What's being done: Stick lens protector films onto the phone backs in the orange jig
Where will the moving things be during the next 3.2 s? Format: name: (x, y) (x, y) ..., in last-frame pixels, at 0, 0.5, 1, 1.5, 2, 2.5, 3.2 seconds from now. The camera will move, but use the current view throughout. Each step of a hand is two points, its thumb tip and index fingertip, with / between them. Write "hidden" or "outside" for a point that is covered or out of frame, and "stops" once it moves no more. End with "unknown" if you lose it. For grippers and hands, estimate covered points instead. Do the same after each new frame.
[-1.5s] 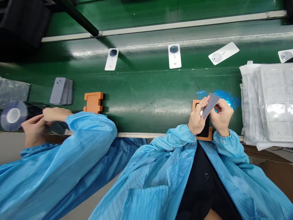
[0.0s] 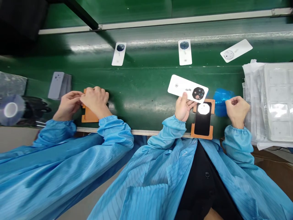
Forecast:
white phone back cover: (188, 89) (209, 118) (207, 119) (205, 121) (205, 122) (204, 119) (226, 113)
left hand: (187, 91)/(192, 90) (201, 115)/(208, 112) (197, 115)/(206, 113) (196, 114)/(206, 112) (196, 118)/(205, 113) (195, 121)/(203, 115) (217, 121)/(216, 120)
right hand: (227, 102)/(227, 105) (216, 118)/(210, 110) (213, 121)/(205, 113) (211, 118)/(204, 108) (210, 120)/(203, 108) (209, 124)/(204, 111) (227, 116)/(231, 114)

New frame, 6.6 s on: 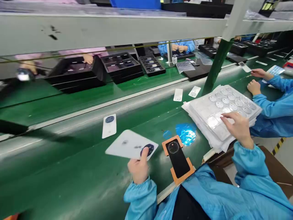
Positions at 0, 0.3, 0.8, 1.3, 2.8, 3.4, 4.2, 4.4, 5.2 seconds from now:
white phone back cover: (132, 146) (126, 151) (134, 151) (133, 151) (158, 144) (165, 141) (166, 144) (166, 141) (179, 154)
round lens protector film with blue backing: hidden (240, 114) hidden hidden (169, 144) hidden hidden hidden hidden
left hand: (148, 148)/(146, 149) (141, 150)/(135, 150) (144, 151)/(142, 151) (138, 152)/(141, 151) (160, 149)/(164, 143) (164, 149)/(165, 139) (167, 149)/(166, 138) (167, 148)/(167, 139) (174, 160)/(179, 151)
right hand: (223, 119)/(223, 118) (239, 115)/(244, 117) unknown

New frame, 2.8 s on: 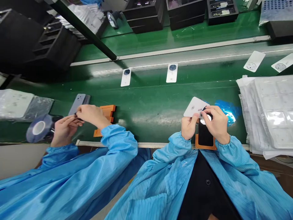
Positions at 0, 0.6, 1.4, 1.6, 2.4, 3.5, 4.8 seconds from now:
white phone back cover: (197, 109) (205, 109) (204, 113) (205, 110) (210, 128) (206, 130) (231, 119)
left hand: (197, 113)/(200, 111) (202, 116)/(204, 108) (204, 117)/(206, 107) (204, 116)/(205, 108) (202, 130)/(210, 125) (197, 130)/(206, 124) (209, 122)/(203, 122)
right hand: (203, 112)/(203, 113) (207, 110)/(204, 111) (207, 110)/(206, 110) (207, 109)/(206, 112) (220, 129)/(214, 123) (214, 132)/(206, 120) (213, 122)/(217, 119)

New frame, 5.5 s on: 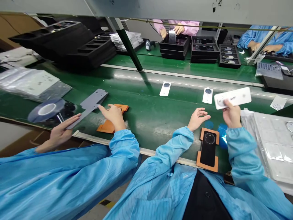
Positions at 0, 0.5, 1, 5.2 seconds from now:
white phone back cover: (208, 95) (207, 96) (203, 93) (194, 112)
left hand: (209, 118)/(204, 111) (203, 119)/(204, 118) (201, 114)/(196, 106) (195, 110)/(196, 108)
right hand: (224, 100)/(226, 100) (199, 93)/(207, 88) (208, 94)/(209, 93) (217, 137)/(217, 132)

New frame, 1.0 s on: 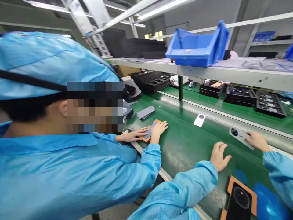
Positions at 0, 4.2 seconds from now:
white phone back cover: (241, 137) (227, 154)
left hand: (234, 159)/(230, 147) (228, 151)/(229, 150)
right hand: (246, 138)/(248, 139) (260, 205)/(258, 196)

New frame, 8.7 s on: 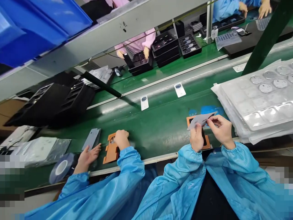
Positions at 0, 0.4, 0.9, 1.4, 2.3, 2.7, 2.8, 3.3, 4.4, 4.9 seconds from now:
white phone back cover: (201, 120) (190, 120) (188, 118) (189, 117) (193, 119) (193, 117) (188, 114) (195, 127) (199, 132) (199, 132)
left hand: (197, 124)/(202, 119) (185, 124)/(194, 118) (182, 120)/(193, 118) (184, 120)/(194, 117) (192, 121)/(195, 115) (191, 120)/(195, 116) (184, 116)/(190, 116) (188, 130)/(194, 124) (192, 134)/(195, 127) (192, 139)/(196, 129)
right hand: (207, 121)/(208, 122) (194, 120)/(195, 121) (192, 118)/(194, 120) (194, 117)/(195, 119) (195, 116)/(195, 116) (197, 116)/(198, 118) (204, 115)/(204, 116) (207, 125)/(203, 120) (204, 131)/(196, 124) (207, 135)/(198, 127)

